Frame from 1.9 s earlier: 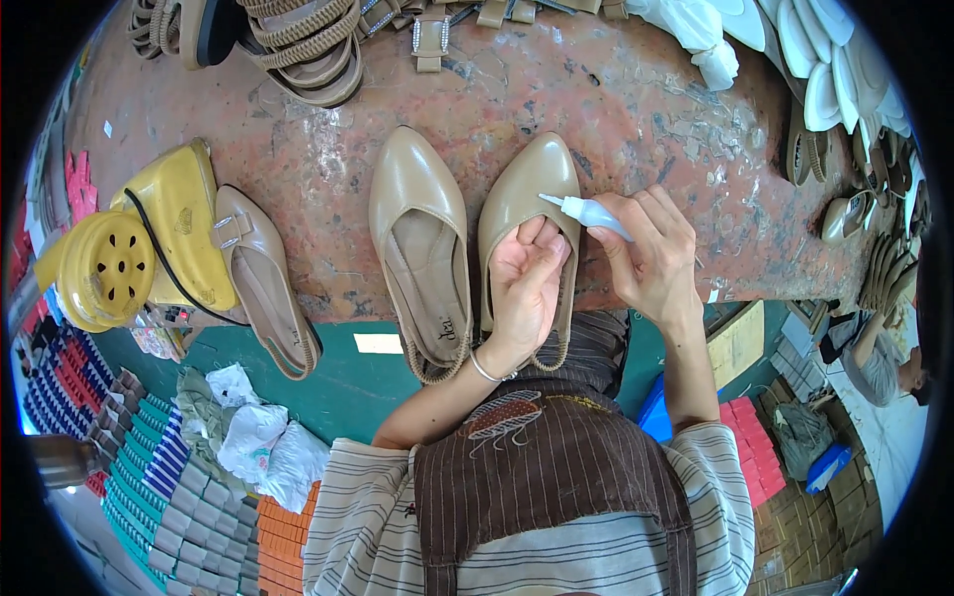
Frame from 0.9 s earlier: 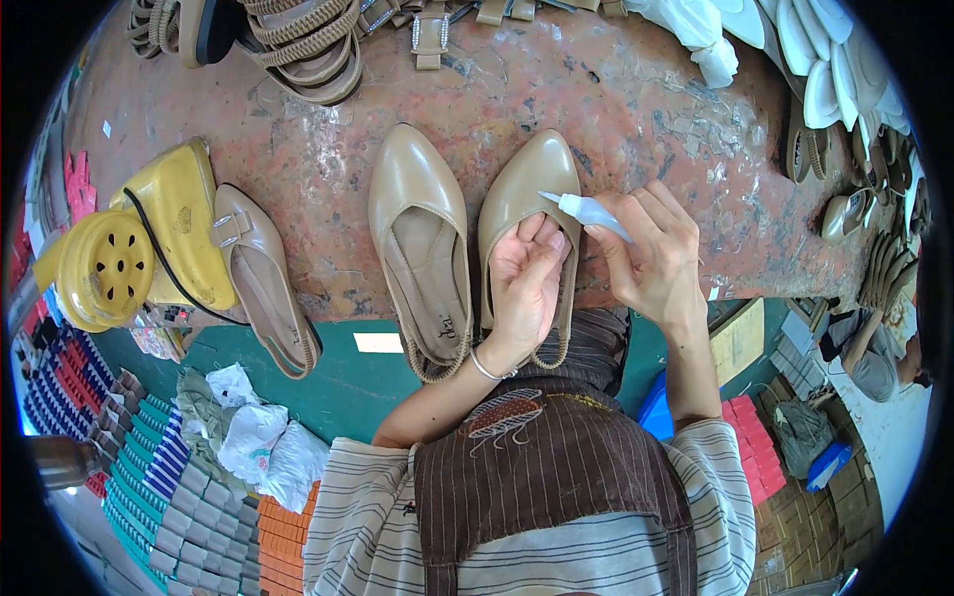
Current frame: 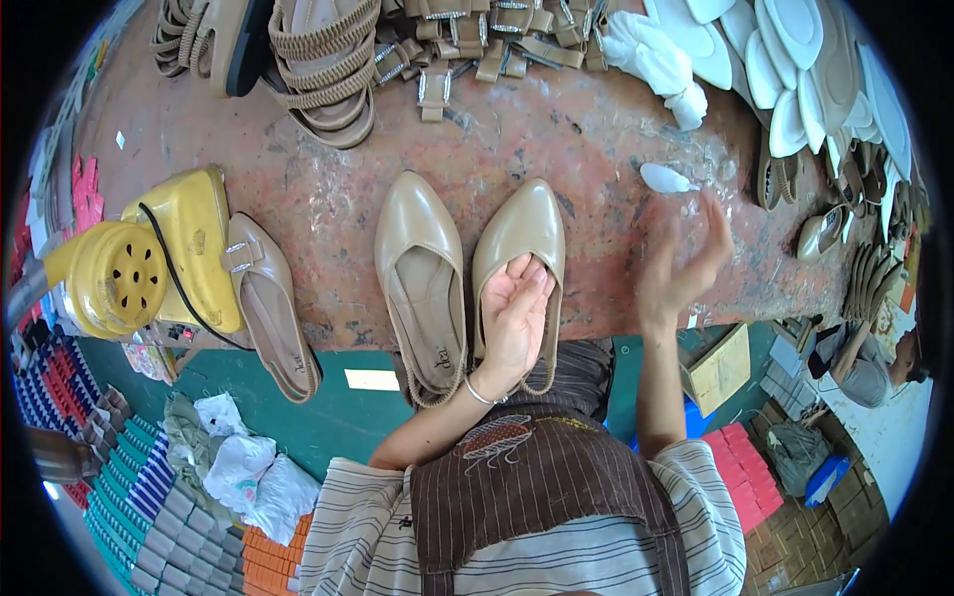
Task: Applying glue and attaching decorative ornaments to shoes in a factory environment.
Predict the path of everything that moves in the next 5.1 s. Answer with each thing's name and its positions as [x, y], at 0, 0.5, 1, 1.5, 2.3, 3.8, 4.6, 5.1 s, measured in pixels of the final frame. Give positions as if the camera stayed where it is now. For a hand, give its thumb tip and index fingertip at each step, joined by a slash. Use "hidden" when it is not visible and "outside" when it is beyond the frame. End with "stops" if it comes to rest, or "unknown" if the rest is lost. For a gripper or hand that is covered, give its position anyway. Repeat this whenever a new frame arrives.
small white glue bottle: [666, 179] [666, 179] [666, 179] [666, 179] [666, 179] [666, 210] [539, 261] [534, 259]
beige slingback shoe: [519, 276] [520, 273] [521, 274] [516, 278] [525, 282] [232, 276] stops
beige slingback shoe: [420, 286] [420, 286] [420, 286] [420, 286] [420, 286] [420, 286] [488, 286] [487, 286]
beige rhinestone bow: hidden [565, 97] [621, 219] [540, 240] [533, 255] [219, 222] stops
left hand: [539, 277]/[532, 262] [529, 269]/[530, 254] [529, 267]/[534, 256] [529, 265]/[540, 247] [554, 254]/[562, 254] [450, 311]/[442, 269] [529, 285]/[504, 235] [528, 282]/[508, 242]
right hand: [671, 218]/[694, 197] [582, 116]/[580, 88] [651, 219]/[638, 203] [569, 230]/[565, 224] [587, 245]/[593, 241] [644, 202]/[656, 190] [556, 266]/[560, 240] [554, 266]/[559, 245]

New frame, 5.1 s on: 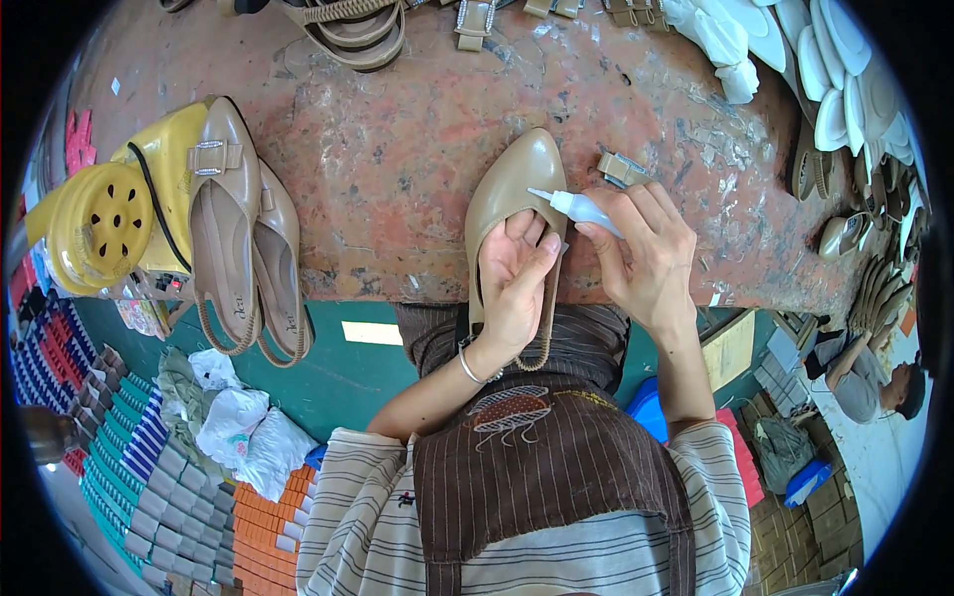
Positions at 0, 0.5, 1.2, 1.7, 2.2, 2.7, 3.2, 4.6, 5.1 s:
small white glue bottle: [584, 210] [583, 208] [711, 158] stops
beige slingback shoe: [516, 238] [516, 238] [517, 238] [518, 239] [517, 241] [516, 243] [505, 277] [219, 220] [130, 126]
beige rhinestone bow: [212, 156] [212, 156] [212, 156] [212, 156] [212, 156] [212, 156] [212, 156] [168, 163] hidden
beige rhinestone bow: [623, 170] [623, 170] [623, 170] [620, 161] [546, 193] [535, 189] [525, 236] hidden hidden
stack of beige slingback shoes: [355, 27] [355, 27] [355, 27] [355, 27] [355, 27] [355, 27] [355, 27] [497, 105] [508, 93]
left hand: [558, 238]/[540, 192] [556, 240]/[540, 194] [548, 237]/[533, 188] [525, 227]/[525, 193] [515, 214]/[535, 189] [519, 214]/[538, 189] [511, 231]/[529, 216] [317, 307]/[227, 254] [210, 259]/[142, 239]
right hand: [588, 223]/[596, 201] [589, 218]/[596, 202] [701, 161]/[712, 147] [631, 178]/[632, 151] [566, 184]/[558, 178] [556, 182]/[555, 170] [656, 144]/[633, 149] [564, 201]/[561, 113] [536, 177]/[534, 110]

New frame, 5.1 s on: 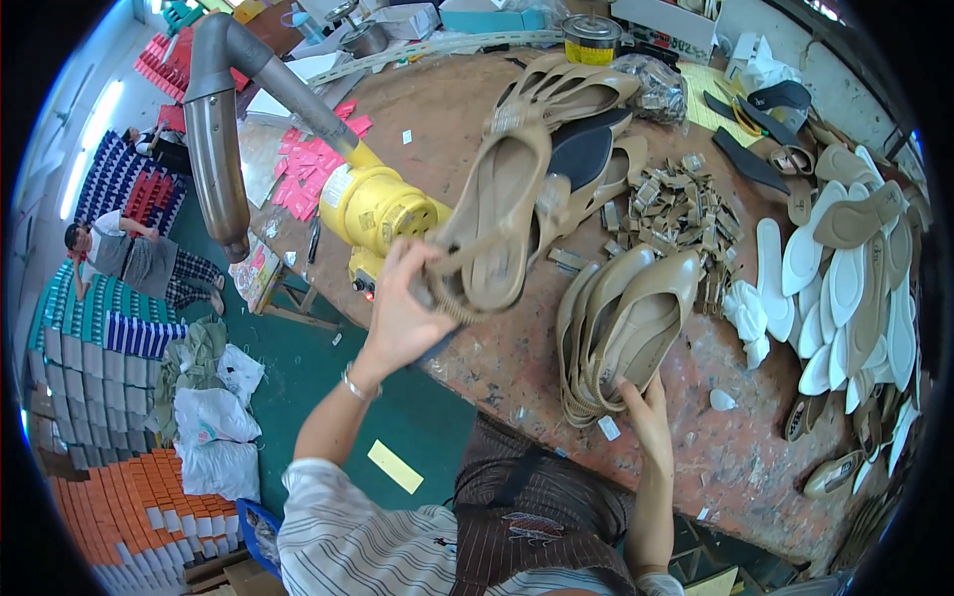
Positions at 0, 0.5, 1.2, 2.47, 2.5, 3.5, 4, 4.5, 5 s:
small white glue bottle: [723, 401] [723, 401] [723, 401] [723, 401] [723, 401] [663, 403] stops
stack of beige slingback shoes: [626, 331] [618, 330] [514, 314] hidden hidden hidden hidden hidden hidden
beige slingback shoe: hidden hidden [616, 382] [612, 420] [614, 421] [616, 411] stops
left hand: [464, 306]/[445, 262] [538, 256]/[511, 210] [497, 343]/[453, 270] [540, 387]/[537, 379] [544, 386]/[542, 376] [636, 408]/[632, 402] stops
right hand: [621, 380]/[633, 347] [616, 375]/[629, 338] [580, 390]/[578, 382] [632, 449]/[645, 431] [643, 445]/[656, 432] [657, 416]/[668, 396] stops

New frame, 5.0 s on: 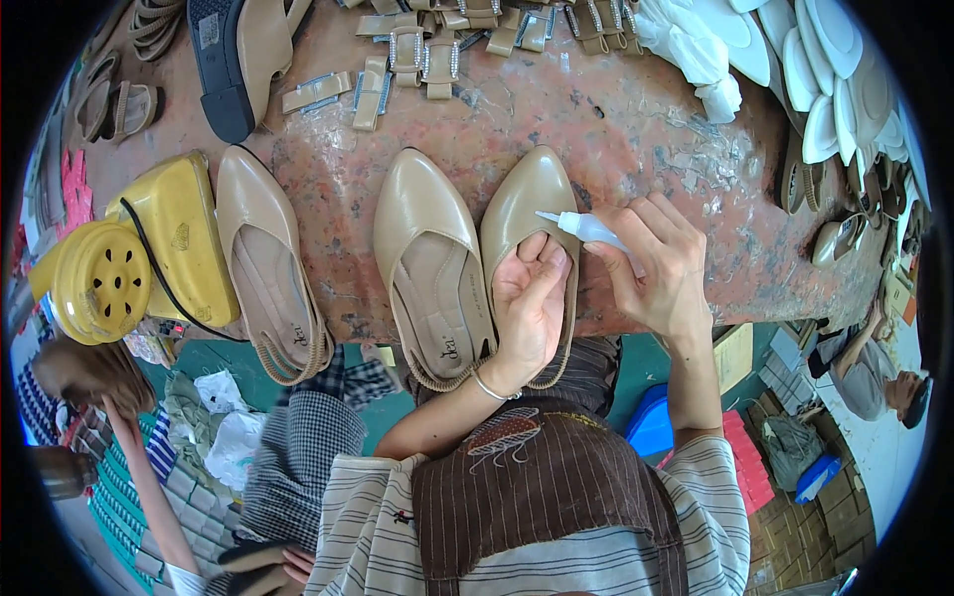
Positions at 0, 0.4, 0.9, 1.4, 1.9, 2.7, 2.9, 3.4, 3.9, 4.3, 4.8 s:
small white glue bottle: [589, 228] [589, 229] [625, 214] [708, 163] stops
beige slingback shoe: [529, 256] [529, 256] [528, 255] [527, 258] [529, 258] [532, 260] [532, 259] [532, 262] [591, 368] [332, 318] [374, 275]
beige slingback shoe: [431, 268] [431, 268] [431, 268] [431, 268] [431, 268] [431, 268] [431, 268] [431, 268] [431, 268] [511, 270] [526, 262]
beige rhinestone bow: hidden hidden hidden hidden [613, 136] [545, 212] [543, 211] [545, 207] [596, 365] [296, 321] [354, 217]
left hand: [564, 258]/[551, 246] [561, 252]/[551, 243] [560, 255]/[546, 246] [554, 253]/[539, 254] [537, 249]/[542, 241] [536, 240]/[546, 224] [526, 235]/[550, 221] [529, 213]/[550, 196] [557, 364]/[594, 350] [274, 334]/[282, 308] [511, 336]/[502, 267]
right hand: [596, 245]/[605, 220] [596, 244]/[603, 221] [627, 230]/[631, 201] [709, 200]/[731, 181] [628, 144]/[623, 137] [573, 198]/[569, 194] [572, 199]/[575, 194] [568, 201]/[573, 195] [591, 214]/[575, 218] [545, 278]/[557, 217] [681, 168]/[704, 158]

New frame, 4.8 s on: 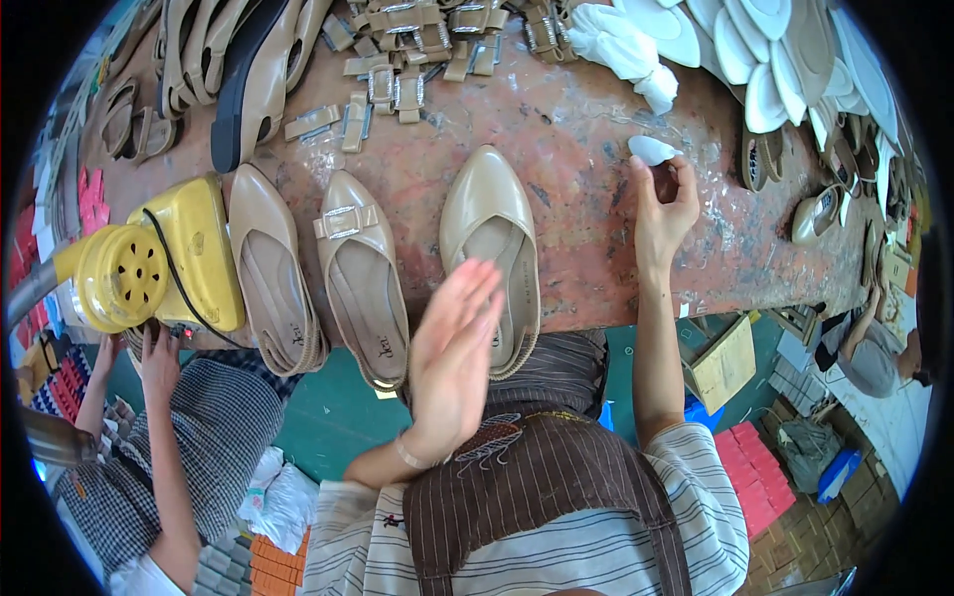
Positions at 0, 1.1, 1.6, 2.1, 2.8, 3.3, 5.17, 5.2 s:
small white glue bottle: [653, 149] [538, 198] [535, 198] [535, 198] [596, 176] [642, 152] stops
beige slingback shoe: [490, 253] [485, 235] [486, 236] [487, 238] [487, 235] [483, 244] [519, 301] [519, 309]
beige rhinestone bow: hidden hidden hidden hidden hidden hidden [520, 308] [509, 327]
left hand: [479, 317]/[473, 262] [520, 232]/[501, 203] [520, 227]/[505, 210] [519, 230]/[505, 199] [518, 235]/[503, 203] [511, 237]/[497, 205] [489, 298]/[498, 276] [480, 324]/[488, 295]
right hand: [635, 163]/[658, 151] [556, 214]/[550, 188] [551, 214]/[548, 190] [555, 214]/[552, 192] [594, 193]/[593, 168] [659, 194]/[692, 184] [582, 232]/[577, 193] [591, 222]/[583, 192]

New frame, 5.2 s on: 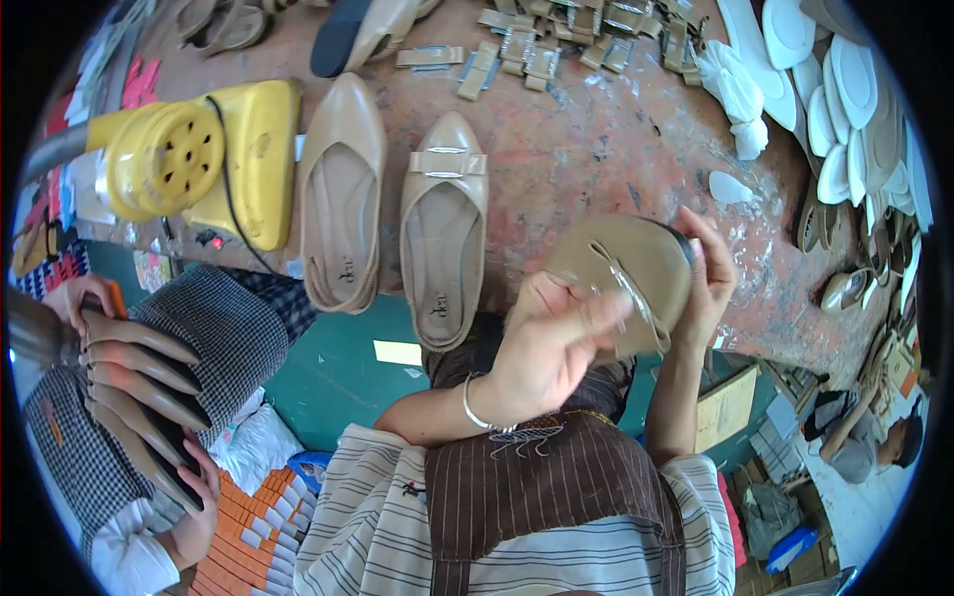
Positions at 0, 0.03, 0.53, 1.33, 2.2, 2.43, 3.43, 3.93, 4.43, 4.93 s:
small white glue bottle: [729, 188] [729, 188] [729, 188] [729, 188] [726, 186] [724, 194] [631, 223] [640, 218] [617, 216] [611, 208]
beige slingback shoe: [611, 291] [614, 298] [434, 212] [279, 182] [328, 179] stops
beige slingback shoe: [341, 191] [341, 191] [341, 191] [341, 191] [341, 191] [341, 191] [559, 265] [562, 242] [556, 235] [554, 231]
beige slingback shoe: hidden hidden hidden hidden [517, 230] [534, 219] [431, 190] stops
beige rhinestone bow: [629, 295] [628, 309] [437, 149] hidden [329, 99] stops
left hand: [608, 278]/[619, 259] [610, 298]/[622, 272] [426, 220]/[444, 190] [279, 282]/[267, 251] [551, 288]/[552, 278] [512, 290]/[533, 243] [579, 274]/[558, 225] [578, 237]/[574, 218] [573, 236]/[571, 212] [584, 239]/[577, 203]
right hand: [670, 244]/[673, 208] [678, 237]/[678, 209] [540, 269]/[531, 241] [431, 227]/[424, 187] [703, 188]/[718, 181] [708, 195]/[716, 190] [607, 226]/[618, 214] [634, 233]/[635, 207] [623, 238]/[625, 214] [620, 230]/[625, 213]

